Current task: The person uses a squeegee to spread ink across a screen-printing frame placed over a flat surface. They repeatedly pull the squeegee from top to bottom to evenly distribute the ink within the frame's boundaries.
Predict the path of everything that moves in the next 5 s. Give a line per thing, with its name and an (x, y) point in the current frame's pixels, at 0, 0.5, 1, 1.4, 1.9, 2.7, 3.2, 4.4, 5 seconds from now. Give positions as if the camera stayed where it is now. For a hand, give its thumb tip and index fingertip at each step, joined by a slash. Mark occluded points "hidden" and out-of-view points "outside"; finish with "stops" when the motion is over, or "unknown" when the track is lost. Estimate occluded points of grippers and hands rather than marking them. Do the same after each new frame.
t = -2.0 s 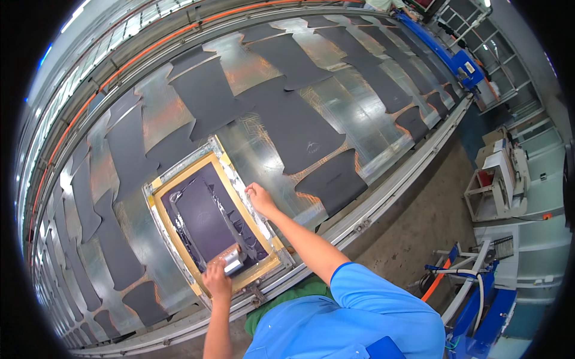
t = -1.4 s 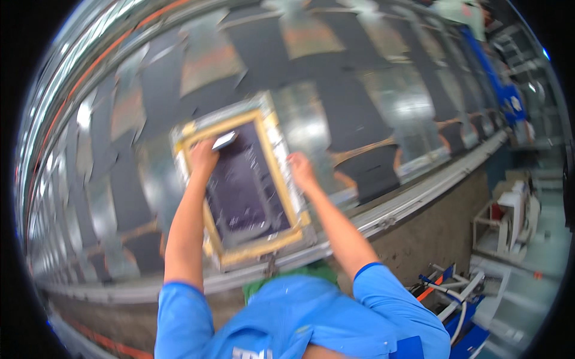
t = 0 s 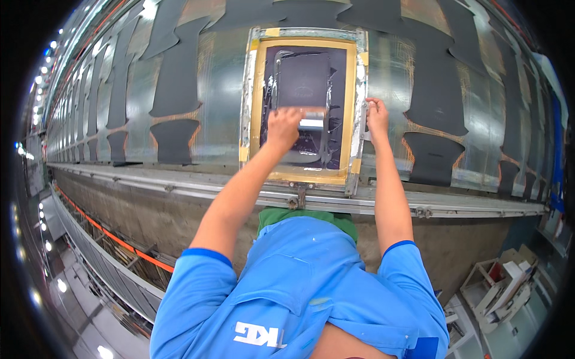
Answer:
metal-handled squeegee: (304, 118) (293, 169) (195, 159) (179, 162) (178, 119) (178, 156) (181, 72) (179, 108) (170, 160)
yellow-taped screen-printing frame: (304, 108) (299, 101) (197, 104) (186, 107) (184, 109) stops
left hand: (292, 123)/(302, 116) (283, 178)/(290, 166) (188, 170)/(192, 155) (176, 174)/(177, 161) (174, 129)/(177, 118) (172, 159)/(177, 153) (173, 76)/(179, 69) (171, 113)/(176, 107) (167, 168)/(168, 157)
right hand: (370, 103)/(366, 100) (371, 87)/(367, 84) (247, 88)/(247, 87) (229, 89)/(229, 88) (228, 94)/(228, 93) (227, 92)/(227, 92) (224, 96)/(225, 95) (223, 94)/(225, 93) (217, 82)/(219, 80)

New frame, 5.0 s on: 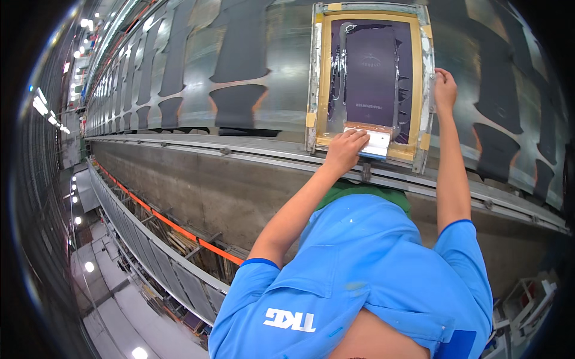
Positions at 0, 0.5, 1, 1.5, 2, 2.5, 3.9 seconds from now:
metal-handled squeegee: (367, 141) (258, 130) (254, 138) (261, 55) (257, 103) (263, 41) (265, 72)
yellow-taped screen-printing frame: (370, 81) (265, 77) stops
left hand: (356, 150)/(366, 136) (253, 133)/(258, 125) (246, 148)/(252, 136) (251, 60)/(260, 52) (250, 107)/(256, 103) (253, 45)/(261, 37) (254, 77)/(261, 71)
right hand: (437, 73)/(433, 70) (321, 64)/(321, 63) (318, 62)/(319, 60) (320, 68)/(320, 67) (320, 61)/(321, 61) (320, 67)/(321, 67) (320, 66)/(320, 64)

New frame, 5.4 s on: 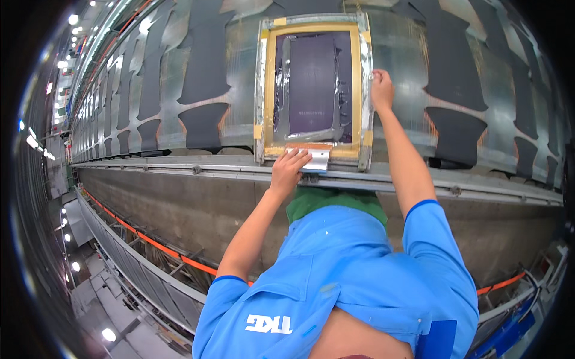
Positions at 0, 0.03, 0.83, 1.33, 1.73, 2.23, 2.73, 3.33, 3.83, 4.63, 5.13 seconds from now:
metal-handled squeegee: (308, 157) (310, 154) (312, 78) (305, 93) (308, 64) (307, 125) (307, 53) (310, 147) (240, 142) (212, 129) (212, 82)
yellow-taped screen-printing frame: (313, 88) (313, 86) (314, 88) (315, 85) (316, 87) (315, 86) (316, 89) (314, 89) (225, 98) (216, 102) (211, 101)
left hand: (297, 168)/(308, 153) (298, 169)/(309, 153) (300, 80)/(310, 75) (293, 97)/(303, 89) (295, 66)/(305, 60) (293, 131)/(306, 124) (297, 54)/(304, 48) (301, 156)/(310, 143) (231, 151)/(241, 140) (208, 140)/(212, 128) (204, 85)/(210, 78)
right hand: (377, 74)/(374, 72) (377, 73)/(374, 72) (378, 79)/(375, 79) (377, 77)/(374, 77) (375, 81)/(372, 80) (376, 77)/(374, 76) (374, 81)/(371, 81) (378, 67)/(375, 66) (276, 73)/(277, 72) (259, 82)/(260, 81) (255, 85)/(256, 84)

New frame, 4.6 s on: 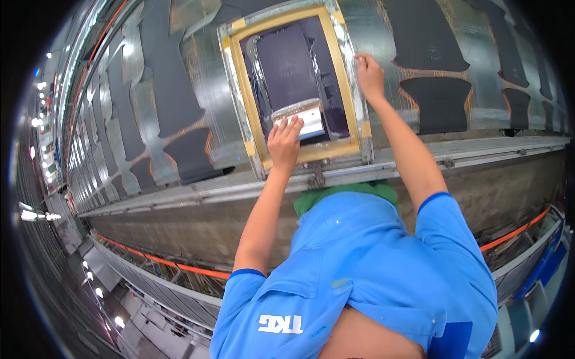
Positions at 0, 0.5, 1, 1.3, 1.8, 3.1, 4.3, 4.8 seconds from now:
metal-handled squeegee: (299, 121) (282, 60) (294, 116) (268, 39) (301, 138) (307, 147) (205, 178) (177, 88)
yellow-taped screen-printing frame: (295, 85) (294, 84) (300, 80) (304, 83) (304, 86) (295, 87) (194, 129) (193, 126)
left hand: (294, 137)/(302, 120) (271, 65)/(279, 56) (279, 125)/(288, 113) (257, 46)/(260, 36) (288, 152)/(298, 140) (301, 156)/(307, 145) (203, 186)/(203, 176) (172, 97)/(175, 87)
right hand: (361, 58)/(357, 57) (359, 61)/(355, 60) (356, 60)/(352, 59) (356, 62)/(351, 62) (353, 59)/(349, 58) (358, 50)/(354, 48) (226, 92)/(227, 90) (230, 99)/(231, 97)

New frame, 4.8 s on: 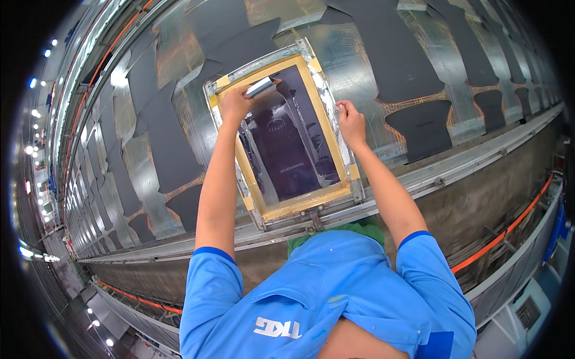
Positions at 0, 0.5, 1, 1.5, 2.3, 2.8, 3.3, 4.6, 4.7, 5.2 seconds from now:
metal-handled squeegee: (256, 90) (291, 181) (256, 84) (295, 186) (273, 114) (298, 196) (219, 222) (184, 143) (192, 165) (194, 181)
yellow-taped screen-printing frame: (283, 136) (282, 135) (284, 137) (283, 136) (284, 137) (281, 134) (198, 174) stops
left hand: (248, 100)/(251, 88) (283, 190)/(291, 182) (247, 90)/(250, 81) (288, 196)/(295, 186) (263, 120)/(268, 112) (293, 203)/(296, 194) (214, 231)/(214, 221) (176, 150)/(180, 141) (184, 170)/(188, 164) (188, 186)/(190, 178)
right hand: (342, 106)/(338, 105) (340, 101)/(337, 100) (340, 105)/(336, 105) (340, 101)/(336, 99) (341, 103)/(338, 103) (338, 89)/(335, 86) (238, 143)/(237, 139) stops

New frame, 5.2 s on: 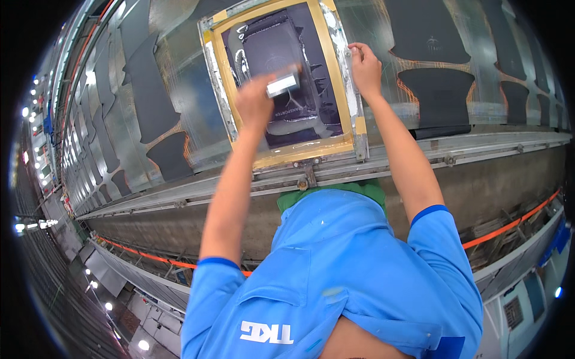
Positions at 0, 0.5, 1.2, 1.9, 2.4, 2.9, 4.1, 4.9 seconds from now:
metal-handled squeegee: (277, 84) (285, 87) (263, 29) (300, 145) (213, 40) (283, 94) (264, 163) (224, 31)
yellow-taped screen-printing frame: (281, 79) (283, 81) (284, 81) (283, 83) (282, 75) (279, 73) (243, 86) (247, 86)
left hand: (264, 90)/(273, 79) (269, 94)/(279, 82) (250, 35)/(257, 25) (289, 150)/(298, 140) (221, 49)/(211, 53) (277, 112)/(284, 93) (261, 182)/(260, 161) (214, 44)/(220, 26)
right hand: (355, 50)/(351, 49) (356, 49)/(353, 48) (356, 51)/(352, 51) (352, 45)/(348, 43) (354, 49)/(350, 47) (353, 46)/(349, 43) (332, 36)/(326, 35) (335, 44)/(332, 45)

